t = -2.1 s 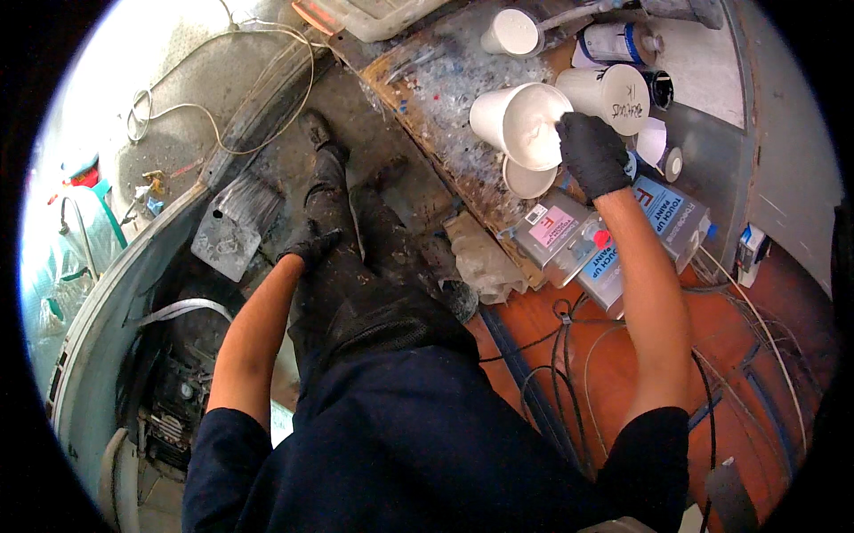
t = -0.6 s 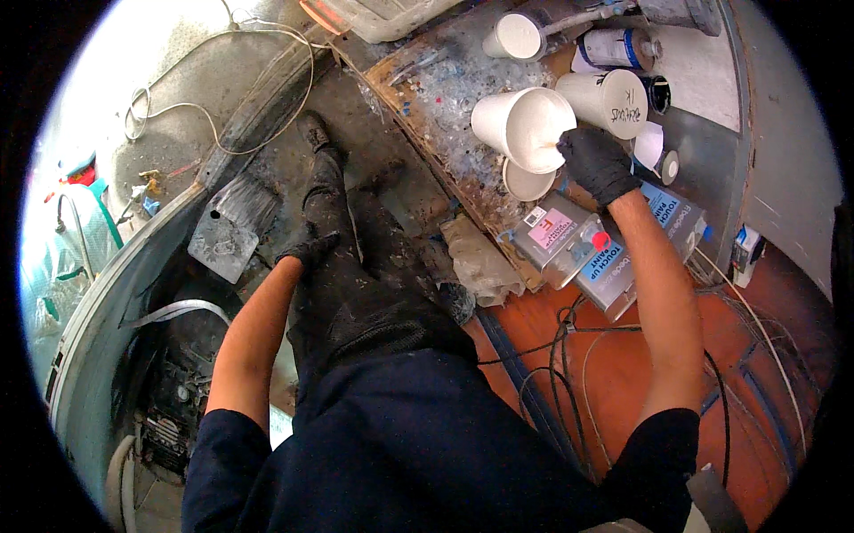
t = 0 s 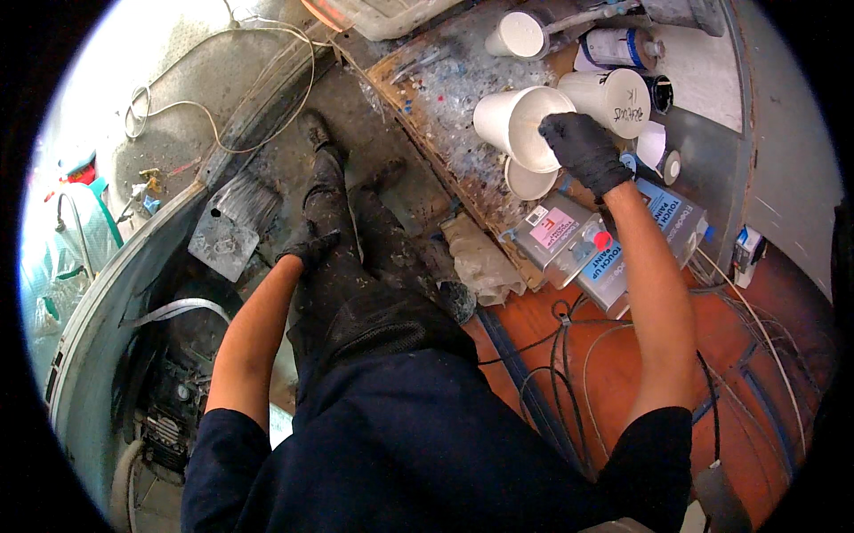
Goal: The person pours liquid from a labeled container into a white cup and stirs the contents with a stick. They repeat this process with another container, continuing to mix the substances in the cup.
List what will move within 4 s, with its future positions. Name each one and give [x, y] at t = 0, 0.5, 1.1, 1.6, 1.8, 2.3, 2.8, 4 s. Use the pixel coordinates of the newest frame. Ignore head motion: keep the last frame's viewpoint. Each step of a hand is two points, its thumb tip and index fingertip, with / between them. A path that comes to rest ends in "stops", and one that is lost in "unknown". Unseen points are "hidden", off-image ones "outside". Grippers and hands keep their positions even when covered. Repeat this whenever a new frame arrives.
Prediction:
paint-coated stirring stick: [539, 128] [550, 148] [547, 118] [556, 137] [537, 126] [566, 124] [540, 150] [536, 145]
right hand: [548, 125]/[554, 131] [561, 141]/[565, 145] [563, 124]/[567, 130] [559, 134]/[568, 140] [556, 130]/[562, 136] [571, 131]/[576, 137] [559, 144]/[562, 148] [561, 150]/[561, 151]

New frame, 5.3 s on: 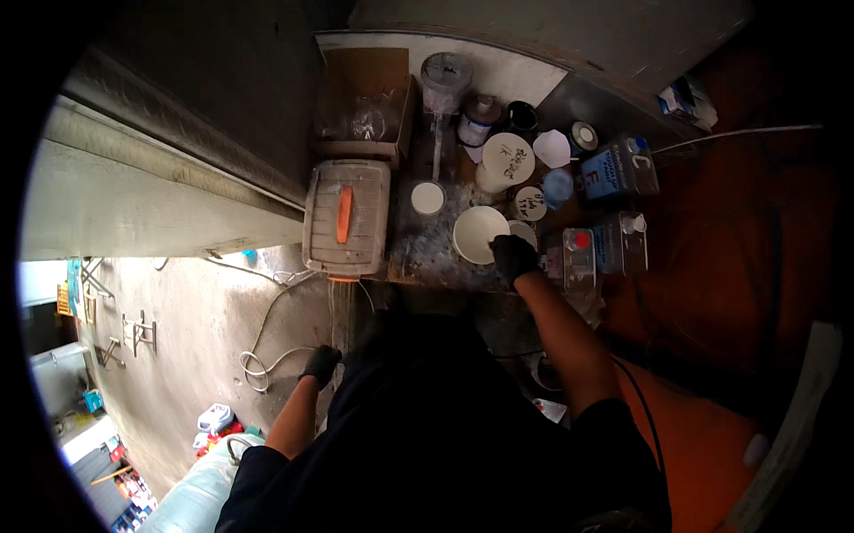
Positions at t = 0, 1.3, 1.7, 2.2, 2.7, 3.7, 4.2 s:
paint-coated stirring stick: [488, 247] [478, 240] [475, 233] [491, 217] [482, 248] [472, 239] [484, 221]
left hand: [339, 359]/[336, 360] [371, 409]/[371, 414] [361, 389]/[359, 392] [358, 373]/[353, 375] [350, 361]/[347, 363] [352, 365]/[345, 367] [360, 380]/[362, 363]
right hand: [489, 241]/[493, 243] [483, 237]/[487, 235] [487, 233]/[486, 231] [496, 221]/[501, 223] [489, 243]/[491, 243] [480, 232]/[483, 232] [487, 222]/[492, 225]

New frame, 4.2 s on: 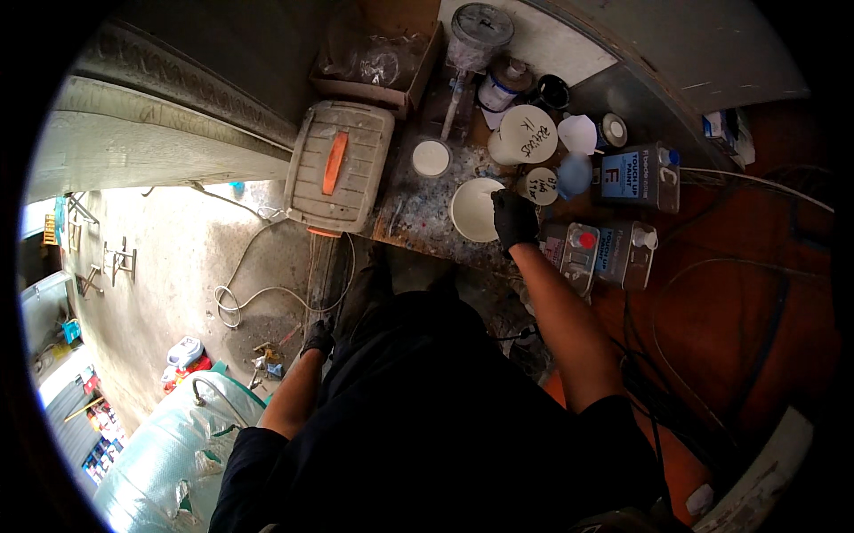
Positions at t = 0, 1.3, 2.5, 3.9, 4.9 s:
paint-coated stirring stick: [487, 196] [486, 201] [485, 216] [496, 196] [500, 194]
left hand: [328, 336]/[332, 318] [326, 334]/[332, 316] [329, 326]/[327, 323] [324, 332]/[325, 327] [326, 324]/[320, 332]

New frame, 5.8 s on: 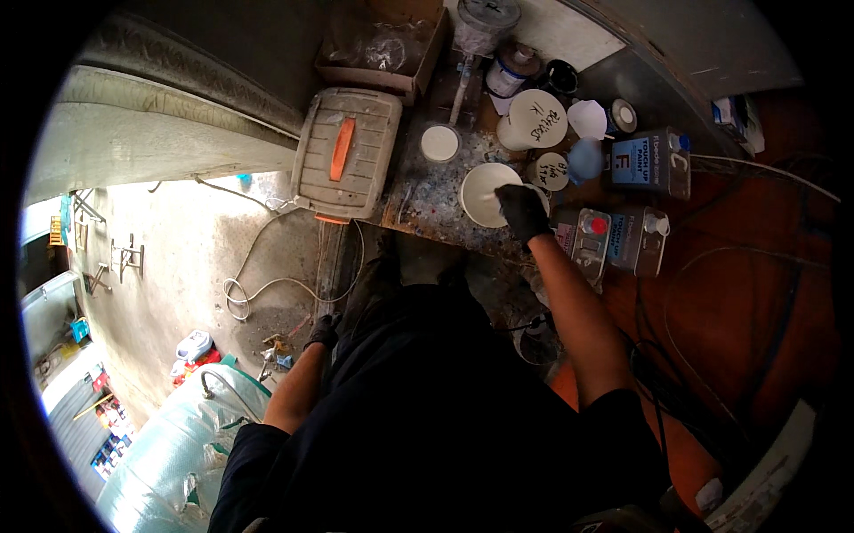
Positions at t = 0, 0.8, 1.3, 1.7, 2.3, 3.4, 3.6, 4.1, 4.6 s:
paint-coated stirring stick: [488, 197] [504, 182] [498, 208] [498, 208] [497, 202] [490, 185] [502, 201] [494, 192] [513, 180]
left hand: [334, 329]/[339, 319] [333, 335]/[345, 313] [344, 314]/[338, 316] [345, 310]/[338, 319] [339, 329]/[347, 309] [335, 333]/[343, 322] [339, 328]/[341, 323] [347, 323]/[341, 319] [338, 324]/[331, 320]

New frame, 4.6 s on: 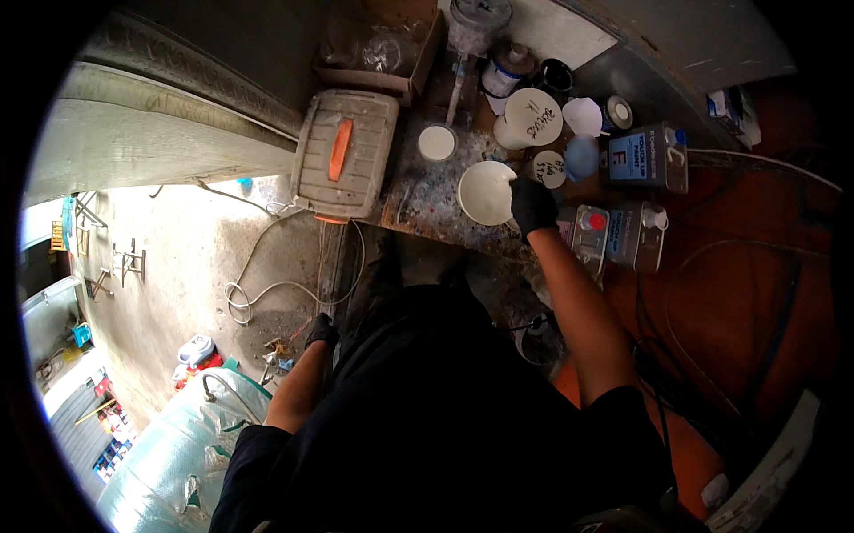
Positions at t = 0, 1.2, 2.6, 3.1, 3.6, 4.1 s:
paint-coated stirring stick: [508, 179] [485, 202] [483, 193] [511, 175] [490, 210] [494, 182]
right hand: [508, 184]/[512, 186] [500, 200]/[501, 201] [502, 192]/[503, 192] [513, 180]/[515, 181] [500, 202]/[502, 203] [497, 186]/[498, 187]

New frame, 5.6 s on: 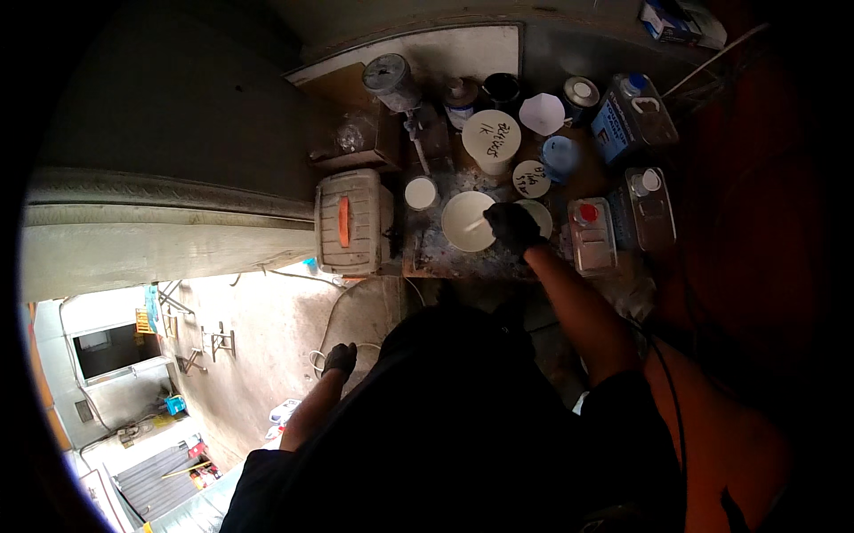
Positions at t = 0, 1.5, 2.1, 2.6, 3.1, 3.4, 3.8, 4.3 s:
paint-coated stirring stick: [475, 225] [496, 204] stops
metal can with blue label and white spout: [643, 209] [643, 209] [641, 209] [701, 276] [582, 302] [511, 302] [463, 279] [471, 283]
left hand: [355, 344]/[349, 351] [369, 355]/[366, 360] [376, 322]/[369, 326] [552, 257]/[549, 223] [523, 308]/[542, 271] [471, 312]/[470, 287] [445, 270]/[448, 256] [381, 230]/[387, 219]
right hand: [491, 220]/[495, 219] [597, 238]/[606, 230] [632, 236]/[661, 229] [706, 287]/[747, 275] [608, 322]/[611, 283] [529, 345]/[562, 271] [493, 321]/[520, 259] [493, 291]/[519, 237]

